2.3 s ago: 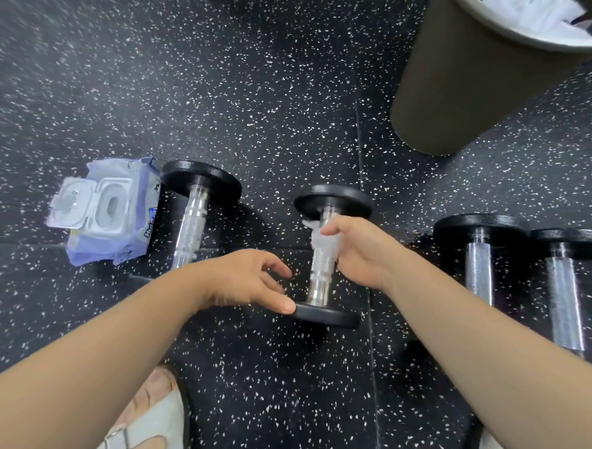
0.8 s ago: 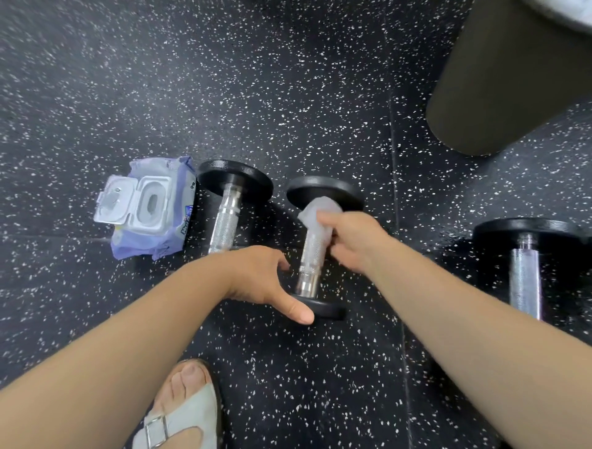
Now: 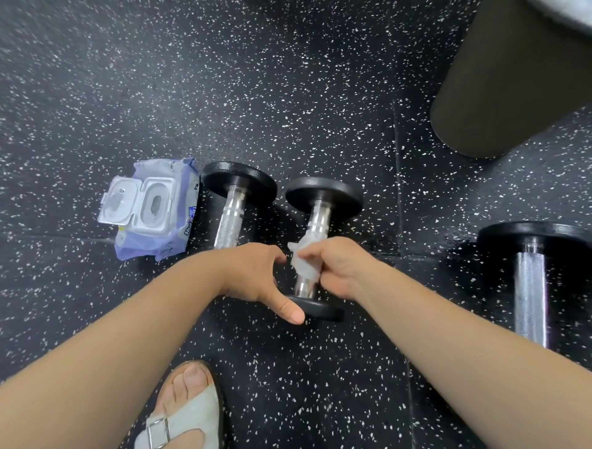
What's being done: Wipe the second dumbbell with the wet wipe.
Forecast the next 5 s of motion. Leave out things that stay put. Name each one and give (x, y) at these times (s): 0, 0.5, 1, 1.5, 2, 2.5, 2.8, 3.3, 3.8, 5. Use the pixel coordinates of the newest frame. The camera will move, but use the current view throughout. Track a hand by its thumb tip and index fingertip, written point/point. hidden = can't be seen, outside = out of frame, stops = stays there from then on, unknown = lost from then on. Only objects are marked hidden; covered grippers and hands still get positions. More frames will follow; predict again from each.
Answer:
small black dumbbell with chrome handle: (313, 252) (309, 250) (315, 250) (334, 255) (370, 248) (359, 251) (355, 250) (356, 253) (367, 257) (365, 264)
white wet wipe: (306, 258) (301, 261) (343, 252) (388, 247) (429, 210) (420, 210) (420, 208) (421, 208) (444, 215) (447, 231)
left hand: (306, 321)/(289, 257) (301, 316)/(279, 246) (327, 252)/(303, 226) (356, 237)/(346, 238) (390, 232)/(379, 228) (380, 235)/(370, 223) (380, 239)/(374, 223) (395, 240)/(368, 219) (404, 249)/(388, 247) (405, 250)/(388, 257)
right hand: (296, 255)/(294, 246) (287, 261)/(289, 258) (342, 251)/(344, 249) (394, 250)/(389, 235) (458, 186)/(410, 189) (461, 169)/(395, 185) (457, 161)/(393, 178) (461, 155)/(390, 174) (497, 167)/(412, 188) (502, 170)/(407, 196)

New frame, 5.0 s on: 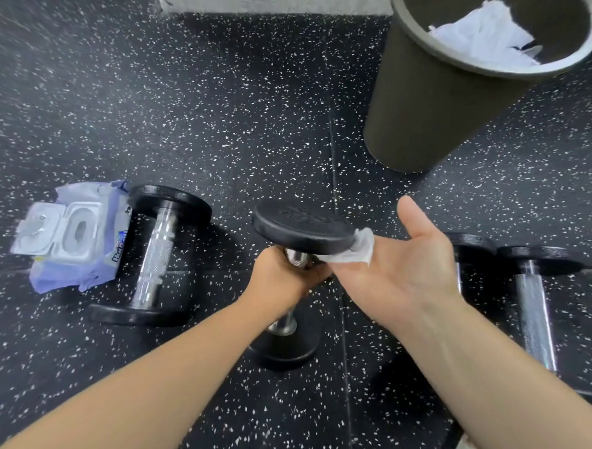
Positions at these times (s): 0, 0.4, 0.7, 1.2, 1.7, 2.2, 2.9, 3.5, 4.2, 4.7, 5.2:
small black dumbbell with chrome handle: (291, 282) (298, 283) (289, 283) (287, 287) (295, 287) (293, 301) (292, 290) (285, 296) (280, 289) stops
white wet wipe: (354, 248) (357, 240) (358, 250) (359, 254) (360, 246) (301, 206) (357, 242) (289, 209) (371, 263) (348, 269) (358, 271)
left hand: (330, 266)/(311, 275) (335, 269)/(314, 250) (333, 271)/(309, 245) (329, 277)/(312, 279) (336, 284)/(311, 259) (339, 298)/(328, 288) (317, 281)/(307, 275) (315, 282)/(304, 278) (310, 273)/(297, 281) (308, 276)/(295, 285) (306, 285)/(292, 292)
right hand: (395, 190)/(319, 215) (377, 183)/(307, 212) (383, 193)/(311, 215) (396, 194)/(317, 223) (385, 189)/(312, 215) (378, 188)/(294, 208) (384, 186)/(306, 215) (375, 193)/(289, 214) (369, 235)/(360, 230) (348, 245)/(343, 231) (342, 255)/(336, 246)

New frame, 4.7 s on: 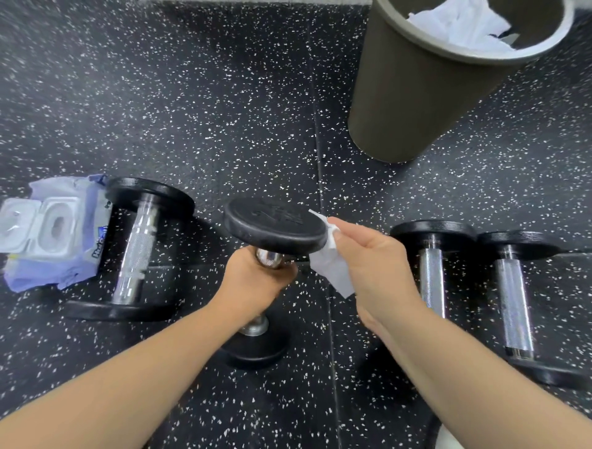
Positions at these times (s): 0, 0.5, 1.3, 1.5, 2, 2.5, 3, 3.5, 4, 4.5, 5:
small black dumbbell with chrome handle: (264, 280) (262, 283) (276, 300) (278, 299) (290, 294) (284, 282) (275, 273) (270, 278) (272, 278) (269, 279) (266, 288)
white wet wipe: (331, 258) (341, 260) (299, 234) (317, 233) (317, 241) (317, 221) (284, 198) (314, 217) (327, 240) (310, 237) (306, 221)
left hand: (293, 267)/(279, 276) (291, 275)/(276, 283) (310, 313)/(304, 296) (306, 311)/(298, 301) (332, 311)/(322, 301) (322, 281)/(308, 272) (296, 264)/(285, 266) (293, 264)/(278, 265) (291, 266)/(281, 266) (285, 266)/(276, 271) (285, 276)/(275, 280)
right hand: (330, 235)/(325, 220) (325, 244)/(320, 236) (299, 223)/(286, 228) (312, 227)/(300, 236) (319, 235)/(308, 242) (332, 252)/(330, 223) (300, 225)/(294, 202) (326, 237)/(329, 210) (339, 238)/(327, 259) (327, 236)/(313, 232) (318, 229)/(298, 230)

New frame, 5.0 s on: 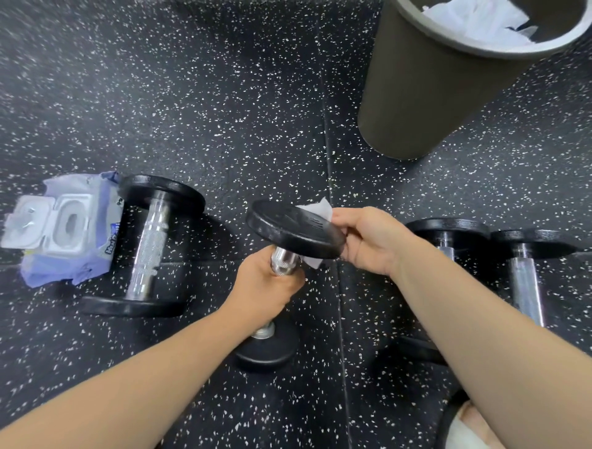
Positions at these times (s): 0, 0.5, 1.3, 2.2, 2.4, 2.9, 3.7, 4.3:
small black dumbbell with chrome handle: (278, 285) (278, 293) (275, 290) (266, 277) (263, 278) (267, 287) (264, 280) (261, 279)
white wet wipe: (317, 218) (322, 220) (325, 223) (289, 215) (273, 210) (231, 200) (220, 204) (272, 221)
left hand: (295, 273)/(287, 277) (299, 288)/(287, 288) (300, 286)/(288, 294) (289, 264)/(279, 266) (284, 263)/(276, 267) (285, 272)/(273, 282) (280, 266)/(275, 269) (277, 267)/(271, 276)
right hand: (329, 226)/(309, 228) (316, 215)/(303, 220) (325, 234)/(311, 228) (308, 221)/(287, 200) (279, 231)/(269, 199) (235, 203)/(236, 242) (230, 198)/(209, 214) (258, 224)/(237, 221)

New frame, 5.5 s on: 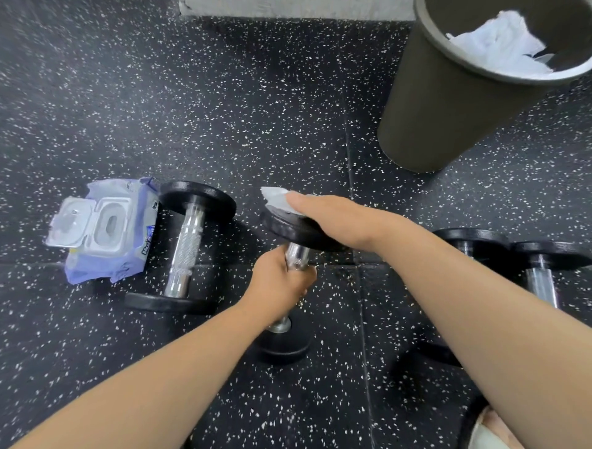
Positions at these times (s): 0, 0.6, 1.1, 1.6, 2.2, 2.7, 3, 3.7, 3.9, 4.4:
small black dumbbell with chrome handle: (290, 280) (291, 280) (293, 277) (302, 278) (294, 273) (292, 272) (312, 271) (318, 260) (318, 276) (314, 278)
white wet wipe: (280, 201) (301, 222) (365, 245) (398, 231) (413, 253) (418, 260) (422, 257) (375, 251) (364, 253) (373, 242)
left hand: (307, 268)/(301, 271) (308, 268)/(300, 272) (314, 267)/(307, 264) (309, 256)/(306, 262) (314, 280)/(317, 268) (321, 288)/(308, 275) (333, 266)/(321, 263) (334, 246)/(325, 250) (326, 268)/(323, 260) (328, 266)/(317, 259)
right hand: (288, 204)/(282, 235) (295, 214)/(277, 204) (365, 191)/(346, 219) (425, 181)/(399, 200) (429, 209)/(412, 221) (424, 223)/(412, 233) (423, 224)/(410, 230) (397, 225)/(369, 228) (400, 222)/(357, 221) (393, 216)/(376, 212)

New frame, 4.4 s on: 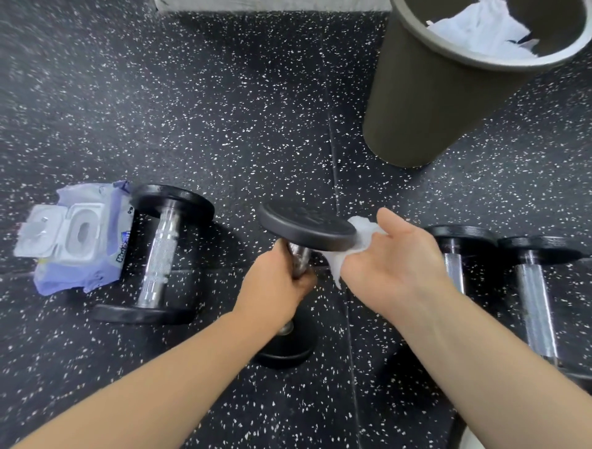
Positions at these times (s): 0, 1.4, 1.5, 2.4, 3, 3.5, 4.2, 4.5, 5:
small black dumbbell with chrome handle: (293, 281) (285, 278) (285, 278) (283, 278) (280, 277) (272, 277) (259, 274) (264, 275) (286, 279)
white wet wipe: (352, 243) (341, 243) (344, 238) (328, 206) (325, 206) (336, 230) (321, 223) (322, 210) (322, 195)
left hand: (308, 269)/(296, 262) (299, 270)/(295, 267) (300, 272)/(295, 274) (316, 263)/(311, 260) (306, 262)/(298, 264) (290, 260)/(283, 264) (279, 263)/(276, 267) (307, 270)/(278, 241) (324, 264)/(305, 233)
right hand: (372, 215)/(354, 211) (379, 198)/(336, 213) (374, 194)/(322, 203) (363, 183)/(309, 199) (359, 183)/(304, 199) (353, 188)/(305, 195) (348, 183)/(294, 195) (349, 179)/(298, 190) (364, 172)/(303, 189)

